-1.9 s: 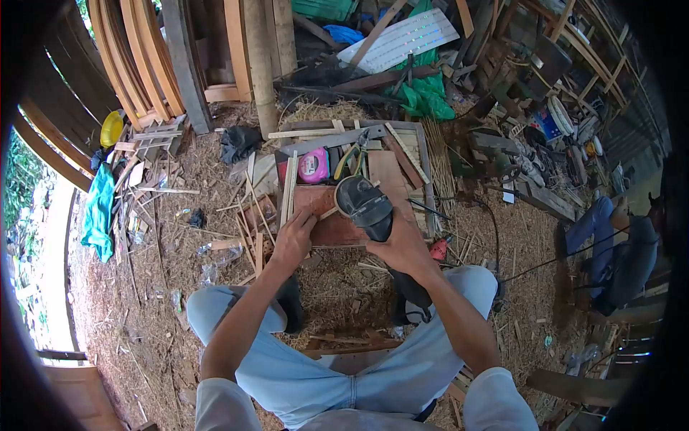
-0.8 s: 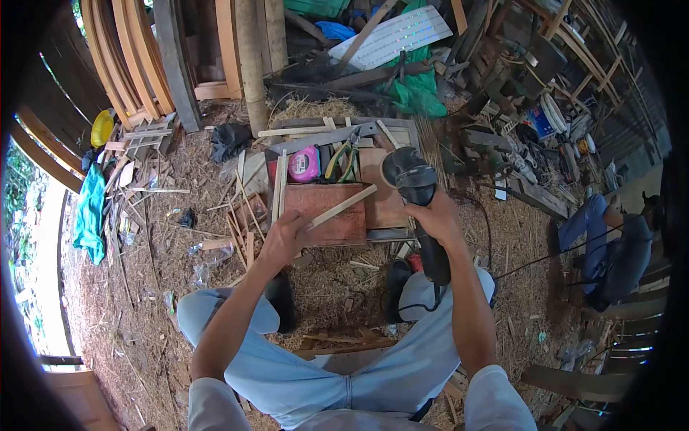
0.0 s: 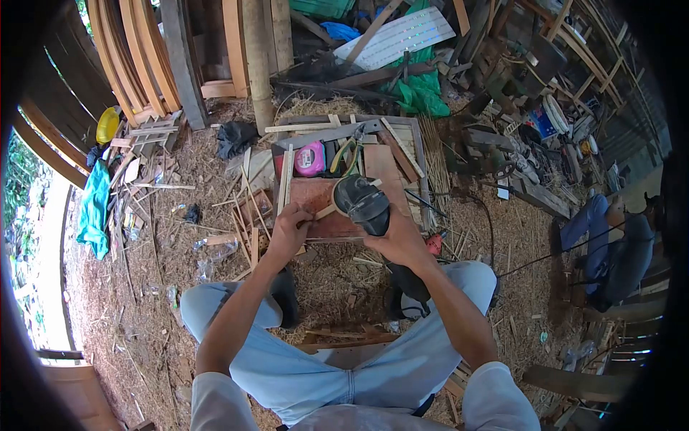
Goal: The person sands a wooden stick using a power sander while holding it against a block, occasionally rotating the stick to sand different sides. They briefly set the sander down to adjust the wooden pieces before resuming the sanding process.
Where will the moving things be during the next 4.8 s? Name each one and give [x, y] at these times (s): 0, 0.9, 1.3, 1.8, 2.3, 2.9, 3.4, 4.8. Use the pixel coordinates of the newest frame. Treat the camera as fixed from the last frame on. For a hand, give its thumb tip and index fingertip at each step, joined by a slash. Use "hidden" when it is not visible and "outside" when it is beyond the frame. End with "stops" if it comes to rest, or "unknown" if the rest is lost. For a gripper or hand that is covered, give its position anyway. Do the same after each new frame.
black power sander: [372, 218] [406, 193] [399, 198] [406, 197] [368, 214] [398, 198] [425, 185] [387, 203]
thin wooden stick: [333, 208] [337, 203] [336, 202] [335, 200] [328, 208] [336, 200] [341, 194] [335, 204]
right hand: [367, 238]/[379, 205] [395, 210]/[409, 185] [390, 214]/[403, 194] [396, 215]/[408, 192] [360, 232]/[376, 206] [389, 215]/[401, 190] [413, 196]/[426, 180] [379, 220]/[393, 189]

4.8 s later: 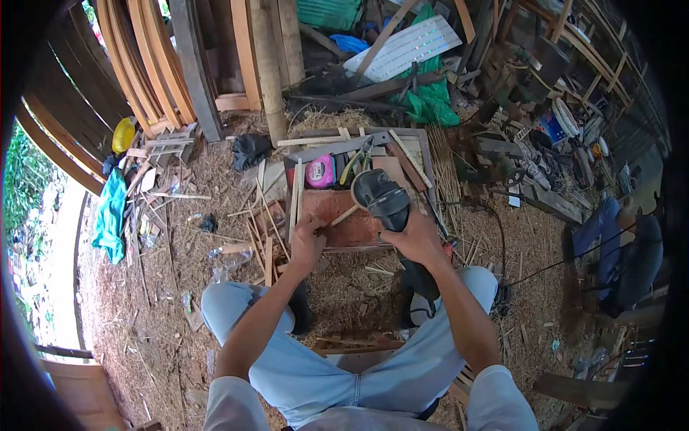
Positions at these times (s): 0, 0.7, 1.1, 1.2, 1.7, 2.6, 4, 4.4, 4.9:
black power sander: [393, 213] [394, 215] [413, 201] [411, 202] [403, 211] [421, 193] [463, 189] stops
thin wooden stick: [344, 214] [340, 216] [347, 212] [345, 213] [344, 215] [314, 185] [336, 182] stops
pliers with green-yellow handles: [356, 162] [356, 162] [356, 162] [356, 162] [356, 162] [356, 162] [356, 162] [356, 162] [369, 153]
pale wooden strip: [410, 158] [410, 158] [410, 158] [410, 158] [410, 158] [410, 158] [404, 143] [428, 168] [428, 168]
left hand: [318, 233]/[323, 222] [325, 231]/[328, 223] [329, 229]/[328, 221] [329, 231]/[328, 224] [327, 230]/[329, 224] [320, 208]/[311, 195] [383, 159]/[385, 154] [387, 162]/[379, 154] [375, 165]/[360, 152]
right hand: [385, 230]/[399, 200] [386, 234]/[398, 208] [404, 214]/[415, 194] [401, 216]/[413, 196] [395, 227]/[409, 202] [407, 205]/[416, 193] [450, 196]/[463, 186] stops

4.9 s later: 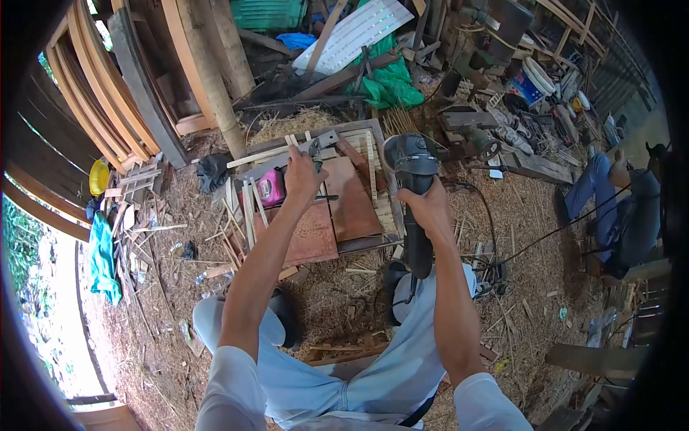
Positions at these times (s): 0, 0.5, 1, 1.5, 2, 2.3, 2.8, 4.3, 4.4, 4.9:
black power sander: [417, 180] [431, 180] [419, 181] [420, 180] [416, 183] [417, 181] [416, 183] [410, 192] [405, 192] [395, 197]
thin wooden stick: [259, 206] [259, 206] [259, 206] [259, 206] [259, 206] [259, 206] [259, 206] [228, 201] [230, 214] [226, 218]
pliers with green-yellow handles: [315, 159] [351, 188] [346, 192] stops
bunch of pale wooden sticks: [298, 144] [298, 144] [302, 154] [308, 154] [308, 153] [310, 150] [356, 138] [344, 210] stops
left hand: [325, 170]/[307, 159] [354, 176]/[337, 169] [318, 167]/[304, 162] [321, 169]/[306, 167] [320, 170]/[315, 174] [323, 161]/[317, 164] [359, 148]/[357, 146] [253, 221]/[245, 218] [249, 230]/[239, 226] [251, 230]/[246, 231]
right hand: [401, 191]/[417, 177] [415, 189]/[431, 176] [404, 193]/[421, 176] [406, 193]/[422, 177] [402, 197]/[420, 179] [405, 196]/[422, 177] [404, 195]/[423, 177] [396, 206]/[413, 182] [391, 208]/[408, 184] [381, 211]/[397, 191]

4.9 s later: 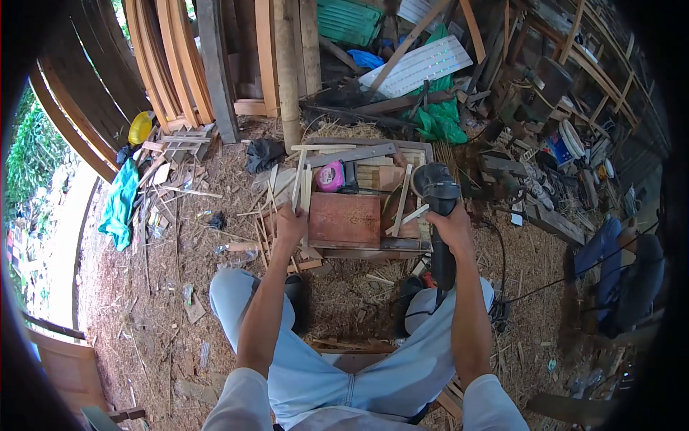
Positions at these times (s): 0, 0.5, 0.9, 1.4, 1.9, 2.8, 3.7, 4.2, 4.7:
black power sander: [441, 205] [429, 203] [404, 215] [377, 228] [361, 235] [366, 231] [390, 222] [399, 210] [418, 208]
thin wooden stick: [298, 183] [325, 189] [348, 212] [332, 218] [323, 227] [329, 227] [335, 223] [328, 217] [328, 232]
left hand: [303, 208]/[297, 208] [318, 208]/[310, 206] [328, 224]/[329, 213] [310, 230]/[313, 219] [303, 239]/[309, 229] [300, 241]/[308, 228] [294, 242]/[304, 228] [302, 238]/[303, 229] [327, 216]/[345, 206]
right hand: [429, 213]/[443, 201] [416, 213]/[428, 200] [391, 231]/[405, 210] [365, 244]/[380, 217] [353, 251]/[368, 226] [358, 248]/[374, 222] [381, 235]/[394, 212] [387, 225]/[397, 205] [408, 222]/[420, 204]

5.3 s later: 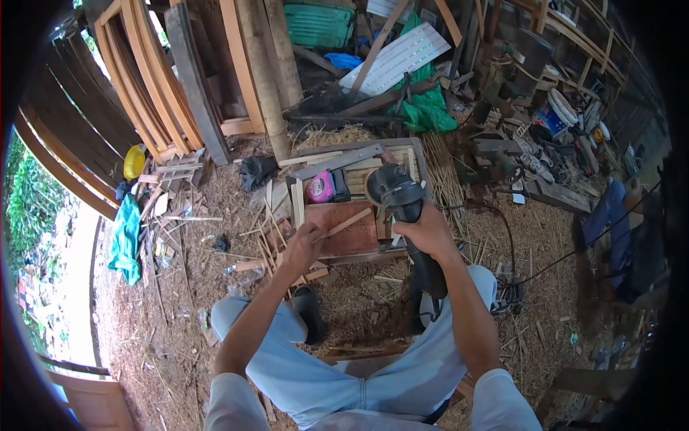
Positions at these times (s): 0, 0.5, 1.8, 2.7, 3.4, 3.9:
black power sander: [406, 209] [386, 215] [385, 216] [361, 232] [371, 231] [388, 212]
thin wooden stick: [344, 224] [330, 226] [336, 227] [327, 234] [330, 230] [334, 224]
left hand: [322, 240]/[325, 229] [311, 248]/[311, 235] [315, 244]/[315, 236] stops
right hand: [397, 226]/[410, 203] [376, 231]/[391, 208] [378, 231]/[388, 208] [354, 249]/[367, 221] [364, 248]/[376, 217] [376, 225]/[391, 203]

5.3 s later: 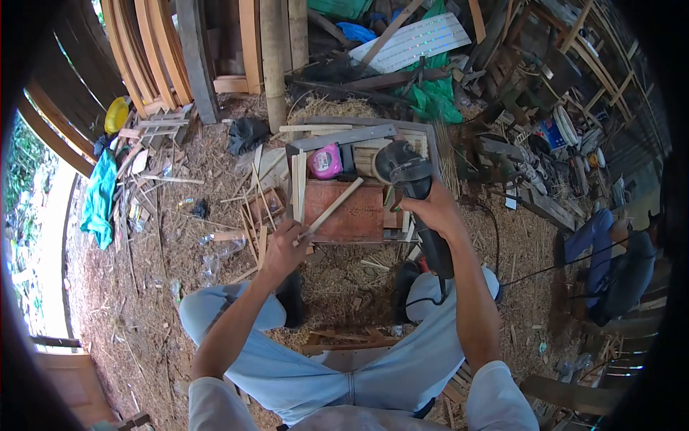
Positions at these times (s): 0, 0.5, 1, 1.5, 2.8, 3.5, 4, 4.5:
black power sander: [415, 185] [434, 191] [410, 201] [368, 224] [383, 212] [387, 206] [414, 190] [426, 191]
thin wooden stick: [329, 210] [323, 208] [327, 204] [320, 220] [325, 212] [328, 213] [334, 211] [334, 195]
left hand: [307, 235]/[308, 229] [345, 180]/[337, 168] [311, 226]/[306, 218] [303, 237]/[305, 224] [304, 234]/[307, 221] [307, 231]/[308, 225] [314, 224]/[310, 212] [318, 166]/[311, 159]
right hand: [403, 201]/[415, 182] [421, 205]/[433, 186] [399, 216]/[414, 189] [362, 243]/[377, 214] [377, 232]/[387, 203] [376, 224]/[391, 196] [402, 205]/[412, 184] [414, 208]/[424, 187]

